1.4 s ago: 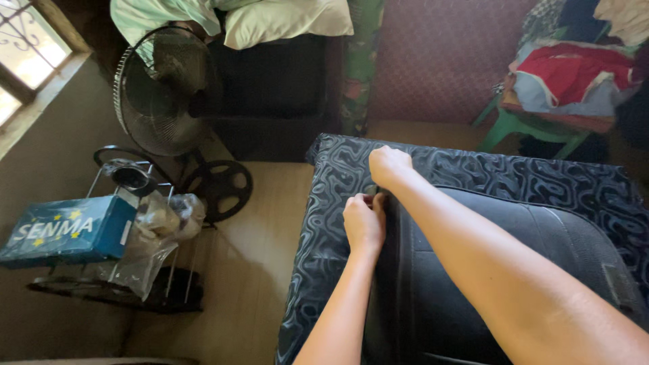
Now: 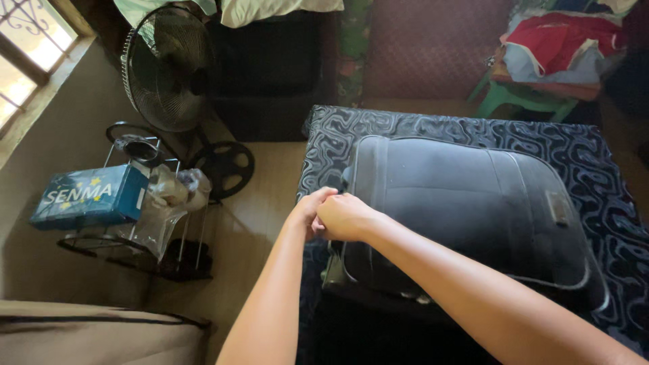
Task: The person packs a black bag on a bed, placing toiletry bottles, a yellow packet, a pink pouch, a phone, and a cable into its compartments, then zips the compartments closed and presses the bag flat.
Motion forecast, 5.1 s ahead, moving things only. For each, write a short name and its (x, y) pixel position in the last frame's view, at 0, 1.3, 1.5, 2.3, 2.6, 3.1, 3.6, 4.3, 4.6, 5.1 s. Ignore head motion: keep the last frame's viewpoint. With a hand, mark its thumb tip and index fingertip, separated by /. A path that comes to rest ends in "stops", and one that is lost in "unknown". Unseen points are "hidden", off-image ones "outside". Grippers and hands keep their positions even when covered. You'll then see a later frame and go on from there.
black suitcase: (461, 218) (461, 225) (464, 233) (472, 244) (471, 249) (471, 251) (478, 253) (473, 256) (478, 256) (479, 248)
left hand: (332, 192)/(340, 200) (333, 236)/(333, 243) (337, 255)/(336, 250) (340, 292)/(341, 296) (351, 307)/(348, 303) (359, 315)/(353, 316) (362, 292)/(375, 281) (394, 300)/(433, 280) (390, 289)/(434, 273) (386, 293)/(427, 268)
right hand: (322, 234)/(329, 230) (330, 284)/(331, 278) (355, 294)/(354, 288) (413, 301)/(398, 255) (409, 310)/(393, 262) (350, 287)/(353, 315) (364, 298)/(368, 306) (428, 316)/(429, 322) (446, 324)/(448, 326) (502, 324)/(508, 326)

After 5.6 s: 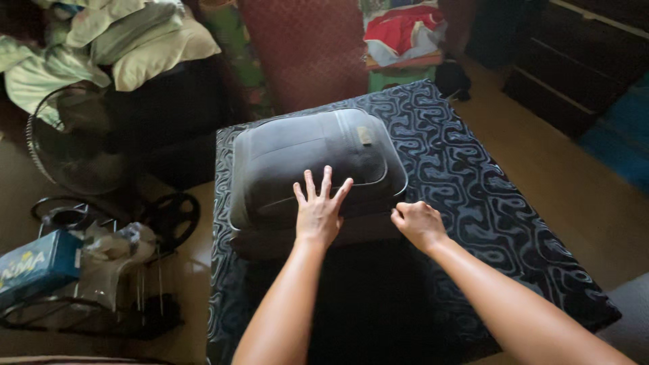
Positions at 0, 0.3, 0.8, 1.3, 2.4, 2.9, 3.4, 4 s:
black suitcase: (314, 180) (321, 181) (325, 177) (326, 169) (325, 169) (320, 168) (315, 169) (307, 165)
left hand: (336, 217)/(345, 176) (343, 220)/(356, 175) (391, 206)/(408, 180) (405, 199)/(418, 177) (411, 197)/(418, 173) (413, 188)/(415, 173) (404, 171)/(401, 168) (391, 147)/(384, 147)
right hand: (394, 209)/(401, 215) (405, 210)/(413, 215) (414, 211)/(416, 208) (413, 197)/(422, 202) (419, 201)/(428, 207) (413, 178)/(421, 178) (399, 155)/(407, 158) (387, 135)/(395, 140)

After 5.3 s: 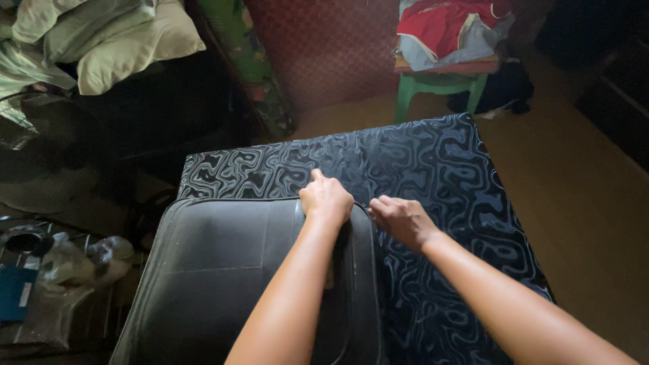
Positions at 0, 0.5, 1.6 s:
left hand: (339, 197)/(331, 193) (334, 188)/(328, 186) (276, 182)/(269, 188)
right hand: (370, 212)/(379, 211) (351, 194)/(351, 193) (377, 222)/(382, 229)

